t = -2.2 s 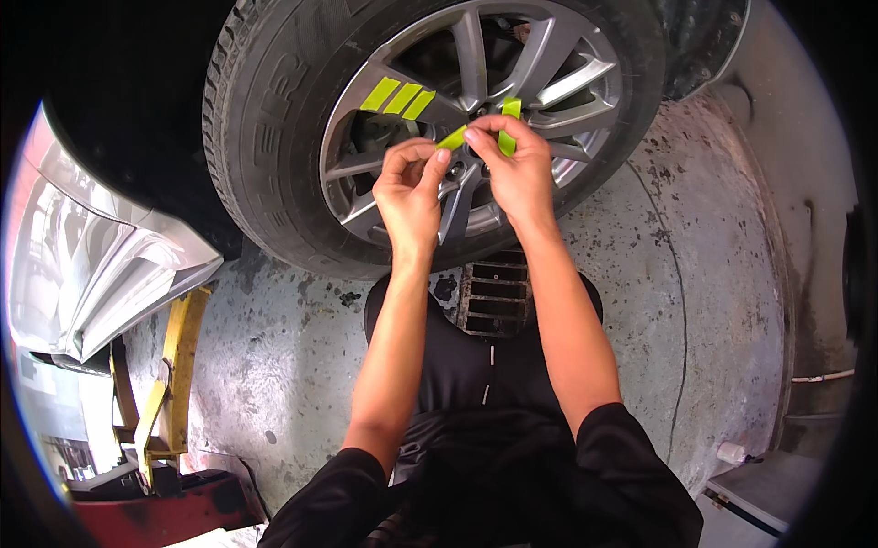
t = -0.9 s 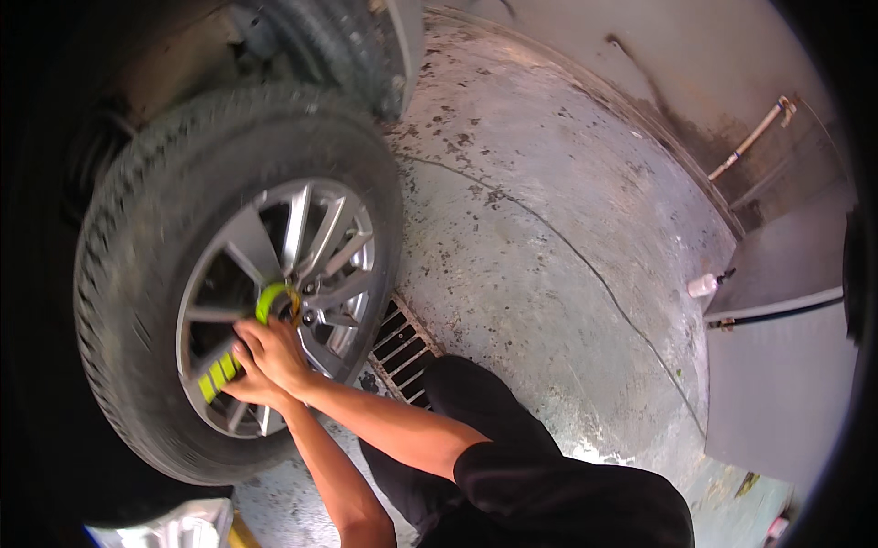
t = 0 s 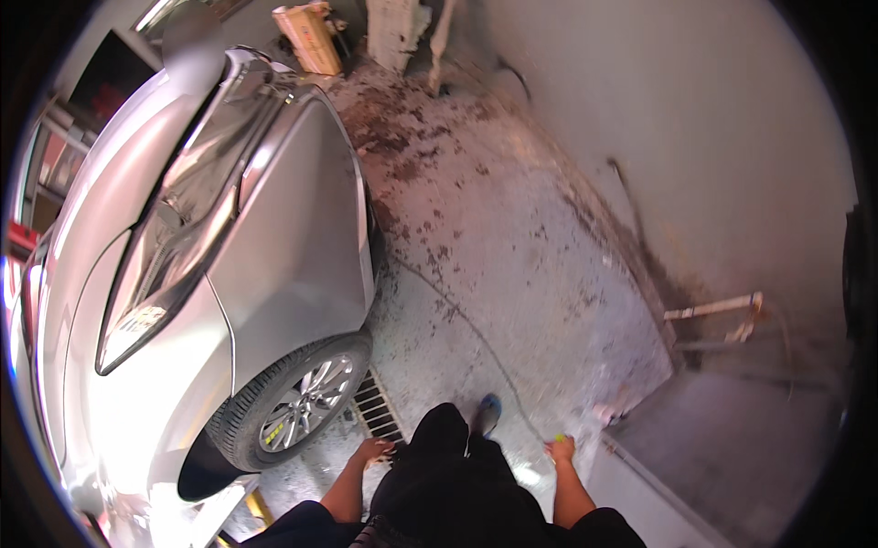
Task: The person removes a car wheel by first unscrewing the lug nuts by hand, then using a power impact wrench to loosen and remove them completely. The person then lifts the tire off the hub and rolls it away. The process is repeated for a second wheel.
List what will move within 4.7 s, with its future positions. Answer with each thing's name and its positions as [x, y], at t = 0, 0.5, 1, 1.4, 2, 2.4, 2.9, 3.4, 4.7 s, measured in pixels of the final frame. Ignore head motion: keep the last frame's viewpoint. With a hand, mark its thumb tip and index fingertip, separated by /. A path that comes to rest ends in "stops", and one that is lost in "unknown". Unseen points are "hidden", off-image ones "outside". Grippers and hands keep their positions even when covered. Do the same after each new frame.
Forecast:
roll of neon yellow tape: [560, 441] [639, 322] [538, 138] [437, 29] [365, 50] [284, 46] [215, 87] [170, 124] [178, 168]
left hand: [392, 442]/[390, 442] [441, 285]/[436, 296] [408, 141]/[408, 150] [396, 178]/[400, 187] [297, 93]/[301, 100] [291, 111]/[295, 116] [208, 125]/[212, 127] [206, 146]/[210, 145] [184, 134]/[185, 133]
right hand: [547, 445]/[553, 443] [608, 319]/[608, 325] [536, 143]/[546, 152] [445, 43]/[452, 42] [375, 55]/[384, 54] [296, 50]/[299, 50] [268, 80]/[273, 79] [180, 122]/[180, 122] [179, 189]/[181, 190]

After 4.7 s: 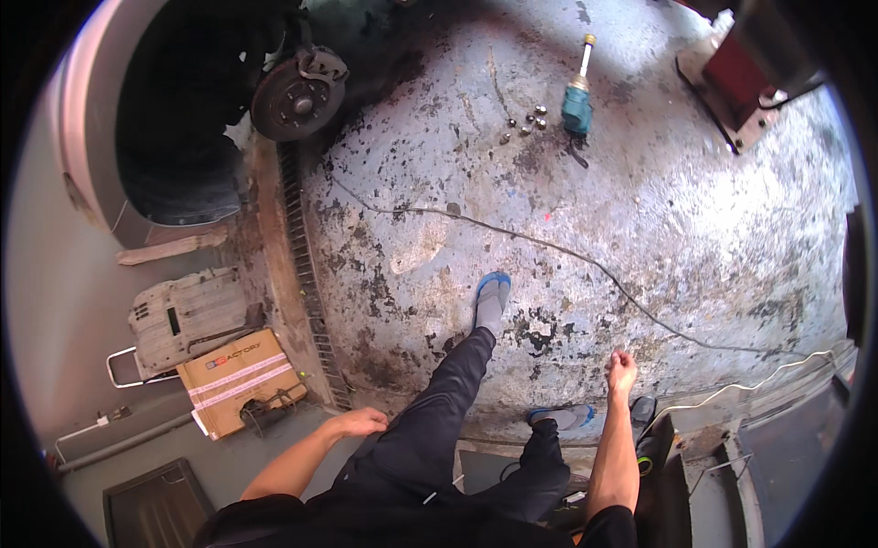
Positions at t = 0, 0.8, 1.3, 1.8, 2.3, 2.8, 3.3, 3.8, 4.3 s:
bunch of chrome lug nuts: [528, 122] [528, 122] [532, 130] [382, 121] [334, 152] stops
left hand: [380, 430]/[381, 432] [519, 146]/[509, 119] [527, 141]/[522, 130] [372, 112]/[392, 108] [327, 144]/[334, 140] stops
right hand: [613, 351]/[613, 351] [547, 125]/[541, 110] [535, 133]/[532, 121] [378, 118]/[372, 114] [337, 102]/[343, 95] [328, 100]/[331, 92] [328, 94]/[339, 95] [329, 86]/[336, 95] [324, 91]/[336, 93]

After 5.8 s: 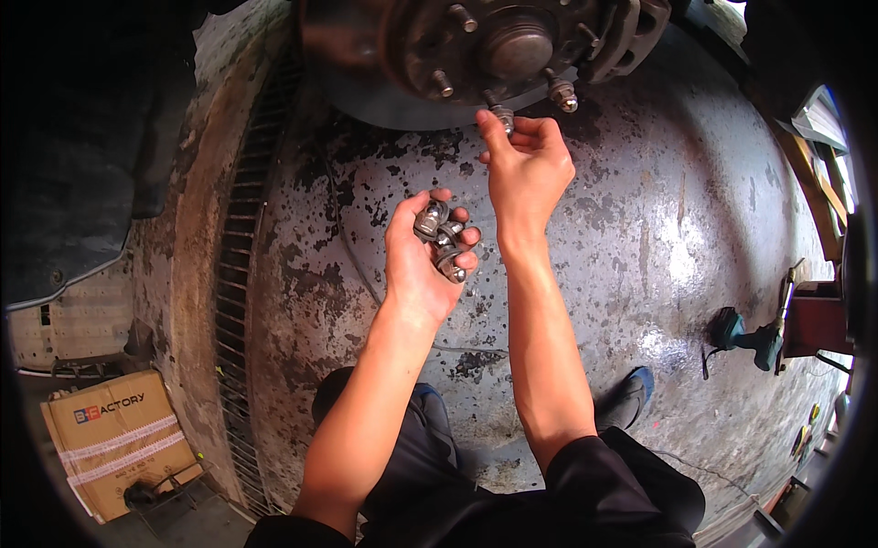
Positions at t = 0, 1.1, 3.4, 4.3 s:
right hand: [494, 117]/[509, 131] [512, 108]/[488, 124] [512, 105]/[510, 126] [580, 96]/[582, 109]

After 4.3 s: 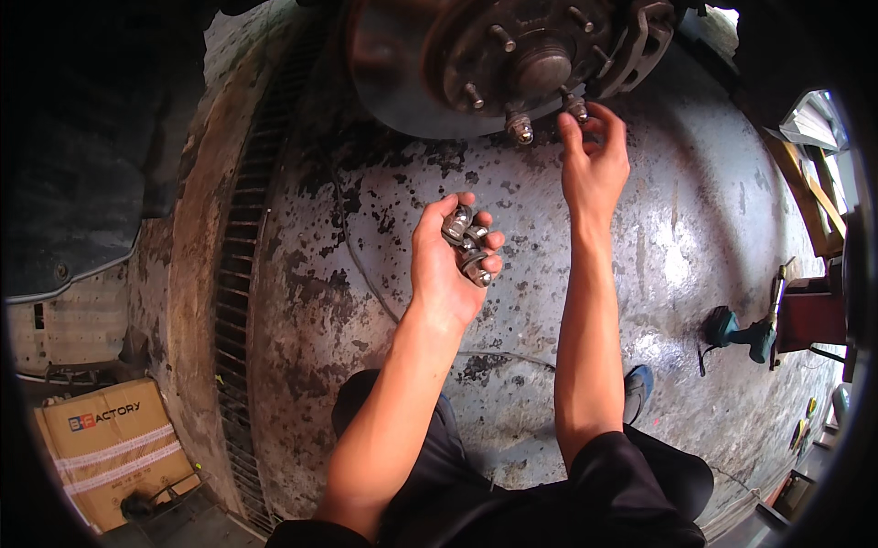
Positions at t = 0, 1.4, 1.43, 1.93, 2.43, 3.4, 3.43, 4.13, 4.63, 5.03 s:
bunch of chrome lug nuts: [468, 242] [455, 243] [454, 242] [455, 243] [459, 244] [462, 243] [461, 240] [487, 261] [494, 267] [502, 265]
left hand: [449, 200]/[467, 204] [435, 198]/[453, 198] [434, 198]/[453, 198] [433, 198]/[451, 198] [437, 199]/[454, 197] [438, 198]/[465, 189] [438, 197]/[465, 190] [485, 205]/[495, 215] [501, 214]/[511, 222] [505, 215]/[514, 223]
right hand: [589, 112]/[588, 123] [489, 132]/[508, 130] [488, 131]/[507, 129] [490, 114]/[495, 125] [472, 116]/[493, 123] [509, 117]/[491, 159] [507, 123]/[491, 161] [525, 85]/[544, 56] [548, 49]/[521, 91] [512, 67]/[535, 66]

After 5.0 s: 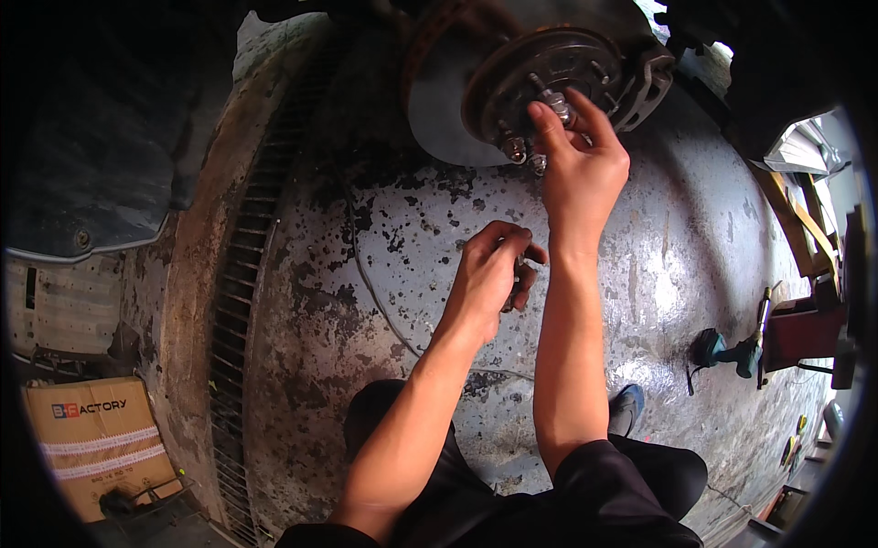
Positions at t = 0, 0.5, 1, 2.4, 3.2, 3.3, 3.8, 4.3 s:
bunch of chrome lug nuts: [519, 278] [517, 277] [516, 281] [489, 258] hidden hidden hidden hidden
left hand: [523, 234]/[530, 242] [522, 233]/[529, 241] [524, 232]/[530, 241] [459, 200]/[496, 234] [493, 201]/[514, 232] [494, 200]/[515, 233] [501, 204]/[519, 234] [502, 204]/[521, 233]
right hand: [540, 107]/[556, 107] [560, 97]/[545, 127] [560, 93]/[540, 127] [518, 183]/[520, 182] [607, 101]/[621, 88] [610, 97]/[624, 92] [595, 94]/[605, 100] [622, 77]/[610, 95]

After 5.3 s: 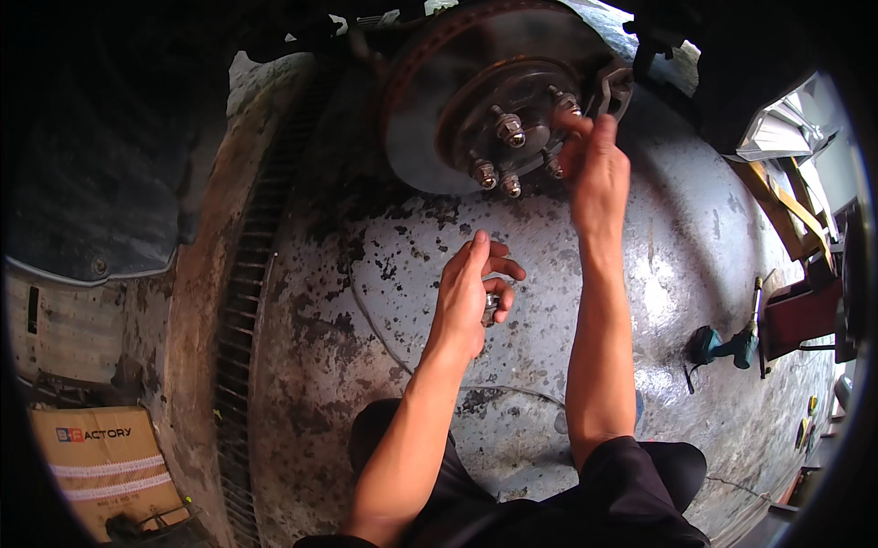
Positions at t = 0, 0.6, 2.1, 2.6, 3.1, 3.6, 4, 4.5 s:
chrome lug nut: [490, 307] [488, 311] [459, 254] [578, 134] [569, 130] stops
left hand: [479, 229]/[500, 255] [478, 229]/[500, 255] [427, 236]/[447, 219] [478, 250]/[493, 248] [492, 253]/[507, 254] stops
right hand: [597, 114]/[539, 146] [570, 120]/[519, 133] [472, 269]/[475, 239] [575, 141]/[588, 136] [578, 125]/[563, 149] [565, 126]/[577, 134] stops

